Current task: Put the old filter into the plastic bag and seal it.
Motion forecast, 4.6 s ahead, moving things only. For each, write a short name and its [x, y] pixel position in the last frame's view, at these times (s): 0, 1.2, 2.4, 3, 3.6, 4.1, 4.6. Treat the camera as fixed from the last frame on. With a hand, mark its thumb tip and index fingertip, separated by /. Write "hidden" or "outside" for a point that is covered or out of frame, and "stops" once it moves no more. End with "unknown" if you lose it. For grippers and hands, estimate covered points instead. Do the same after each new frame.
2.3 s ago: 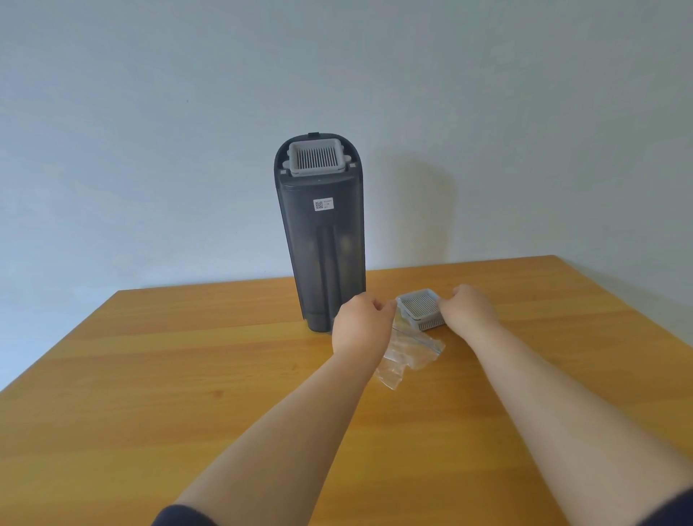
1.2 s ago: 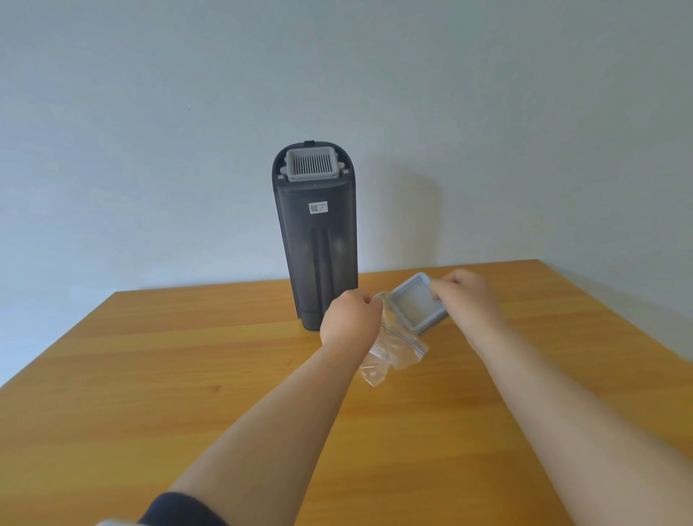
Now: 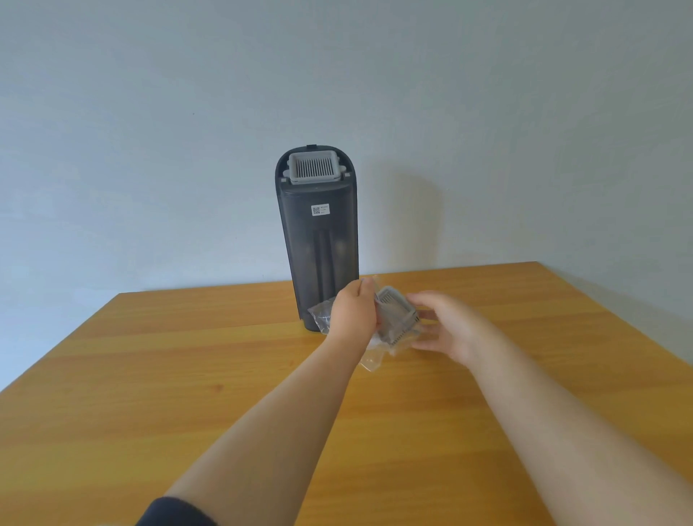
gray square filter: [394, 313] [387, 303] [391, 302] [413, 298] [394, 299] [364, 299] [397, 324]
clear plastic zip bag: [381, 331] [392, 304] [393, 301] [413, 308] [396, 305] [372, 299] [399, 314]
left hand: [365, 277]/[375, 299] [341, 274]/[350, 281] [340, 258]/[344, 285] [388, 277]/[393, 282] [357, 267]/[373, 283] [324, 260]/[339, 274] [373, 268]/[385, 286]
right hand: [404, 300]/[401, 302] [440, 285]/[419, 271] [416, 273]/[417, 275] [434, 261]/[434, 281] [419, 273]/[416, 301] [452, 275]/[458, 304] [426, 278]/[429, 287]

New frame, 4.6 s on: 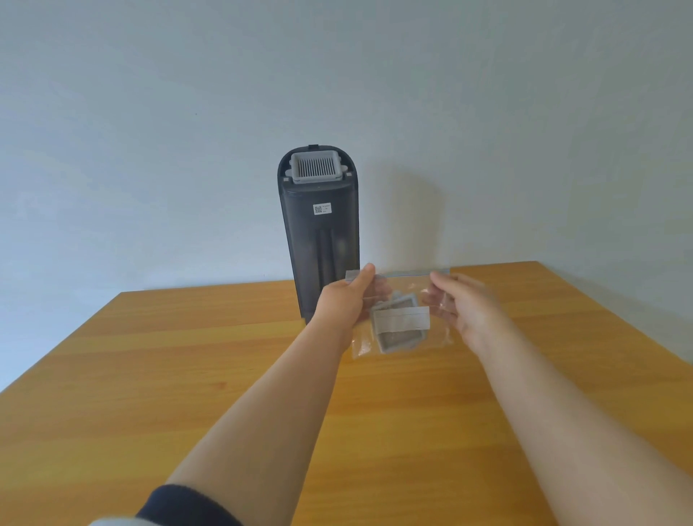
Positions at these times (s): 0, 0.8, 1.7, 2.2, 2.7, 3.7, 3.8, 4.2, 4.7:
gray square filter: [397, 322] [403, 336] [399, 351] [401, 349] [401, 349] [398, 346] [397, 346] [396, 346] [384, 343]
clear plastic zip bag: [400, 312] [403, 323] [403, 336] [406, 336] [407, 336] [401, 332] [400, 332] [400, 332] [391, 327]
left hand: [374, 266]/[386, 284] [379, 278]/[382, 285] [384, 280]/[385, 283] [390, 278]/[389, 282] [392, 276]/[393, 283] [372, 280]/[373, 284] [374, 277]/[374, 283] [384, 283]/[379, 288] [365, 280]/[364, 285]
right hand: [427, 276]/[429, 285] [430, 277]/[433, 260] [408, 291]/[405, 294] [396, 284]/[395, 287] [394, 282]/[395, 288] [411, 300]/[409, 305] [411, 300]/[411, 305] [406, 299]/[406, 303] [418, 306]/[418, 311]

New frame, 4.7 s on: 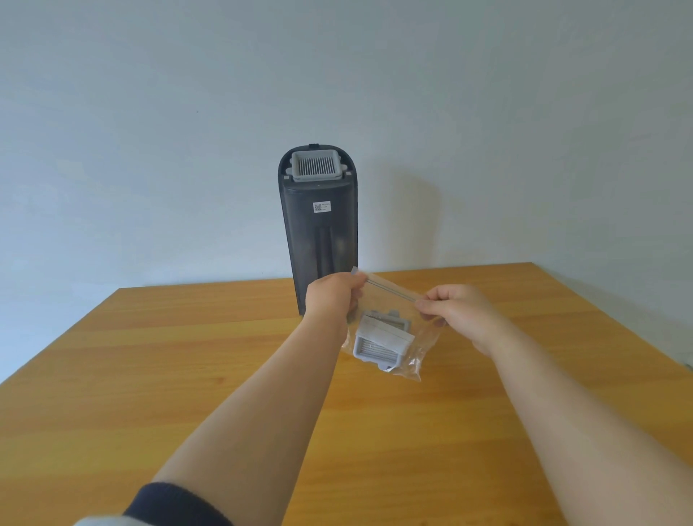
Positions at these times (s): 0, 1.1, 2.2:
gray square filter: [381, 339] [387, 333] [416, 298]
clear plastic zip bag: [389, 324] [391, 318] [416, 292]
left hand: [363, 277]/[363, 283] [357, 274]/[367, 276] [394, 321]/[384, 289]
right hand: [415, 304]/[415, 309] [435, 296]/[442, 314] [434, 297]/[435, 302]

